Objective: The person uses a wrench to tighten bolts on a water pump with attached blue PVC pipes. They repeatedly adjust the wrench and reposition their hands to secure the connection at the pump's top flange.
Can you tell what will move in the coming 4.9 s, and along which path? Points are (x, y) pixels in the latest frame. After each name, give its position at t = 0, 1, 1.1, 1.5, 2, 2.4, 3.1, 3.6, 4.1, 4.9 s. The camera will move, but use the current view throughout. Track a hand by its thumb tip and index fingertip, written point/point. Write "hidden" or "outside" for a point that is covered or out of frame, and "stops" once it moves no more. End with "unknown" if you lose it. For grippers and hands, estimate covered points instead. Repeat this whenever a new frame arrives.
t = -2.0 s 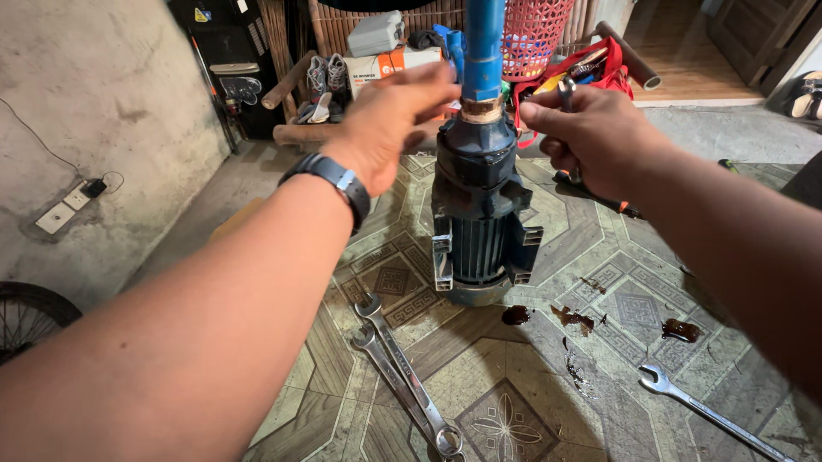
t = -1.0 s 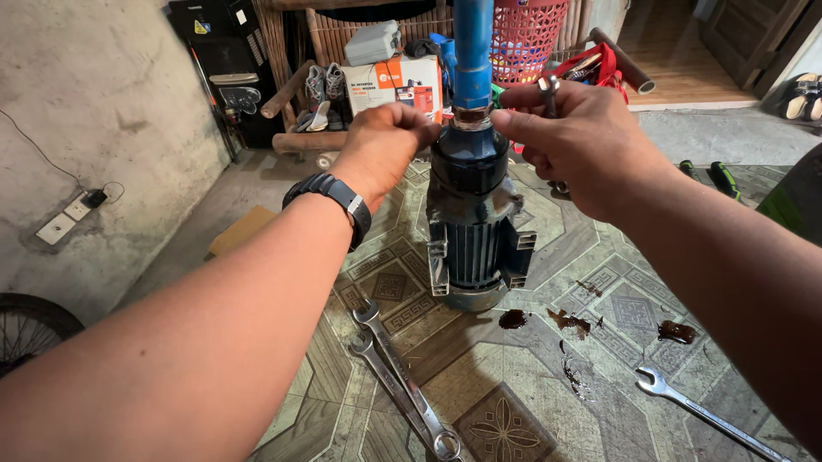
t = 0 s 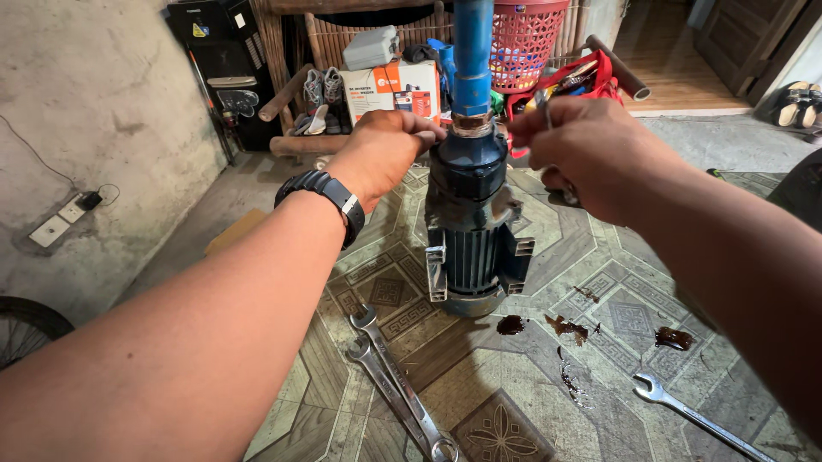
small silver combination wrench: (552, 139) (548, 196) (549, 196) (542, 205) (542, 193) (540, 183) (500, 222) (508, 226) (544, 185) (419, 239)
left hand: (440, 134)/(440, 137) (437, 136)/(440, 137) (436, 136)/(441, 136) (437, 133)/(442, 135) (466, 110)/(471, 99) (483, 137)/(474, 116) (483, 134)/(473, 118) (483, 135)/(477, 118) (483, 136)/(479, 117) (487, 138)/(482, 123)
right hand: (524, 148)/(510, 132) (537, 184)/(525, 189) (538, 186)/(529, 189) (536, 186)/(522, 193) (515, 177)/(512, 193) (513, 170)/(516, 192) (490, 180)/(472, 197) (507, 183)/(487, 214) (511, 160)/(512, 193) (432, 197)/(418, 213)

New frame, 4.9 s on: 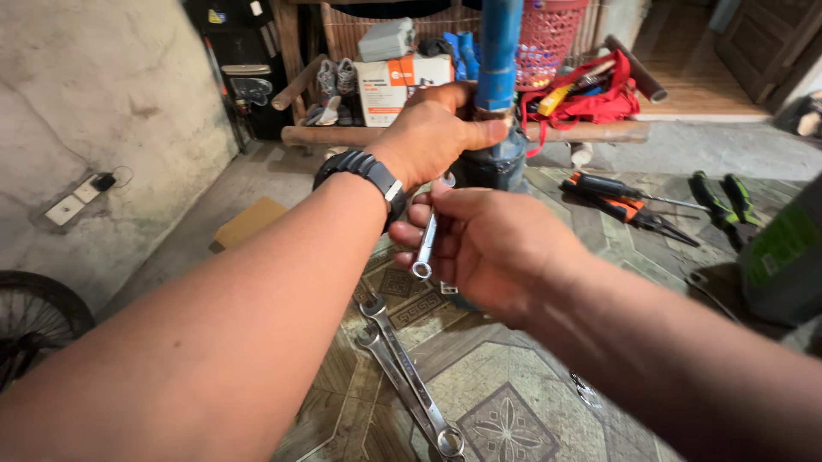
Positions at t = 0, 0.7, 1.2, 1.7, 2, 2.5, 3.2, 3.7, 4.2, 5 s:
small silver combination wrench: (432, 228) (555, 190) (559, 172) (506, 213) (478, 217) (549, 188) (469, 212) (534, 205) (564, 168) (555, 174)
dark water pump with blue PVC pipe: (488, 180) (481, 196) (481, 196) (474, 189) (477, 180) (482, 195) (481, 176) (482, 194) stops
right hand: (446, 187)/(432, 202) (521, 165)/(521, 191) (521, 157)/(522, 185) (500, 166)/(485, 180) (489, 168)/(470, 182) (523, 166)/(517, 190) (486, 169)/(467, 185) (518, 164)/(506, 200) (523, 153)/(532, 182) (522, 152)/(526, 183)

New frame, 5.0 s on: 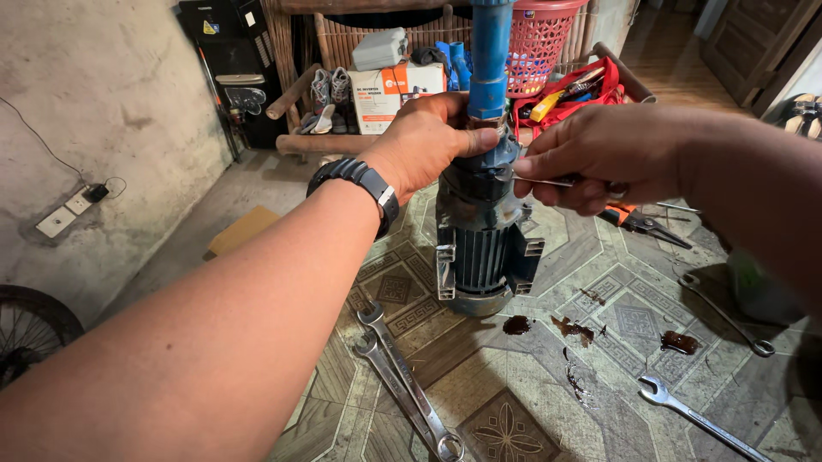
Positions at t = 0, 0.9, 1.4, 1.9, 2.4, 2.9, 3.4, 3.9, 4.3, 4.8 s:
small silver combination wrench: (555, 182) (555, 173) (461, 217) (550, 205) (527, 212) (500, 218) (460, 202) (510, 205) (550, 195) (542, 200)
dark water pump with blue PVC pipe: (483, 205) (481, 204) (483, 188) (481, 202) (479, 202) (474, 190) (474, 191) (479, 198) stops
right hand: (522, 161)/(526, 191) (511, 163)/(526, 188) (482, 168)/(463, 189) (524, 181)/(516, 203) (507, 179)/(501, 197) (496, 177)/(476, 194) (445, 202)/(424, 221) (490, 214)/(475, 237) (561, 186)/(552, 212) (546, 190)/(543, 216)

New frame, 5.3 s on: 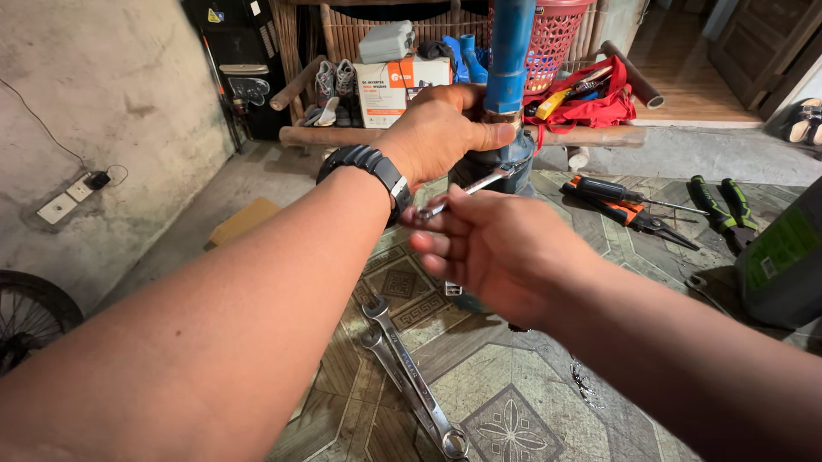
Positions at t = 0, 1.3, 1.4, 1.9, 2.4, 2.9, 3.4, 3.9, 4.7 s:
small silver combination wrench: (467, 191) (458, 388) (461, 392) (511, 314) (581, 205) (566, 180) (557, 178) (480, 208) (569, 183)
dark water pump with blue PVC pipe: (489, 184) (492, 201) (491, 201) (496, 198) (495, 198) (493, 199) (495, 198) (496, 181) (496, 198)
right hand: (461, 190)/(440, 203) (473, 389)/(473, 380) (485, 393)/(479, 380) (494, 362)/(497, 355) (569, 194)/(567, 212) (559, 169)/(561, 189) (541, 163)/(543, 191) (496, 177)/(471, 188) (539, 160)/(541, 195)

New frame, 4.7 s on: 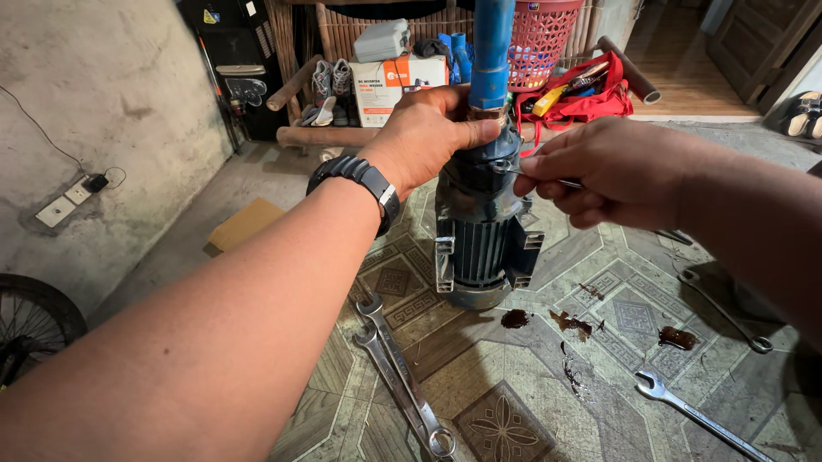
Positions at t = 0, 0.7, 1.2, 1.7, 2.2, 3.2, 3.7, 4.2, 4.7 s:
small silver combination wrench: (552, 180) (540, 197) (532, 196) (473, 205) (471, 200) (549, 190) (541, 181) (513, 202) (474, 221)
right hand: (522, 158)/(526, 192) (510, 168)/(509, 197) (550, 195)/(523, 220) (473, 212)/(454, 233) (462, 205)/(454, 213) (547, 177)/(527, 204) (540, 171)/(523, 198) (510, 184)/(504, 193) (482, 189)/(459, 214)

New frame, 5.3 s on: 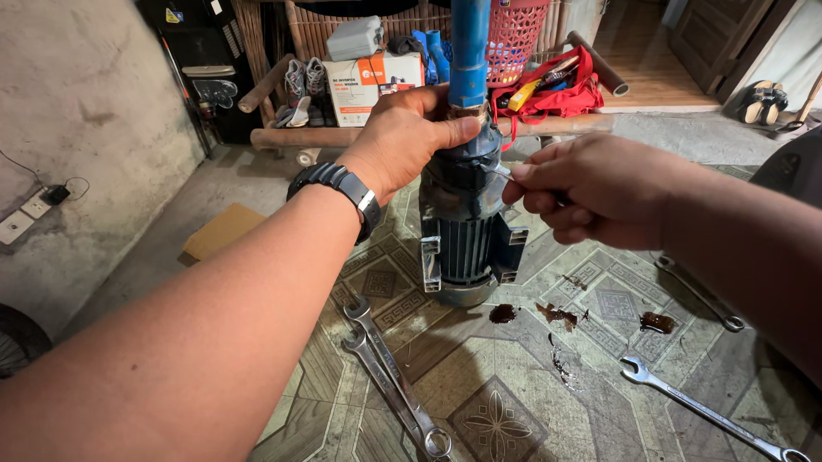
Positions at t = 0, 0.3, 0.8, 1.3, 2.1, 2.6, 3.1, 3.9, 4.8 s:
small silver combination wrench: (539, 186) (533, 168) (533, 164) (520, 187) (527, 213) (525, 186) (527, 174) (471, 194) (522, 172)
right hand: (517, 166)/(517, 200) (514, 159)/(515, 192) (516, 157)/(521, 189) (495, 168)/(495, 187) (521, 194)/(506, 212) (507, 172)/(499, 198) (498, 160)/(504, 196) (462, 190)/(460, 201) (518, 157)/(507, 188)

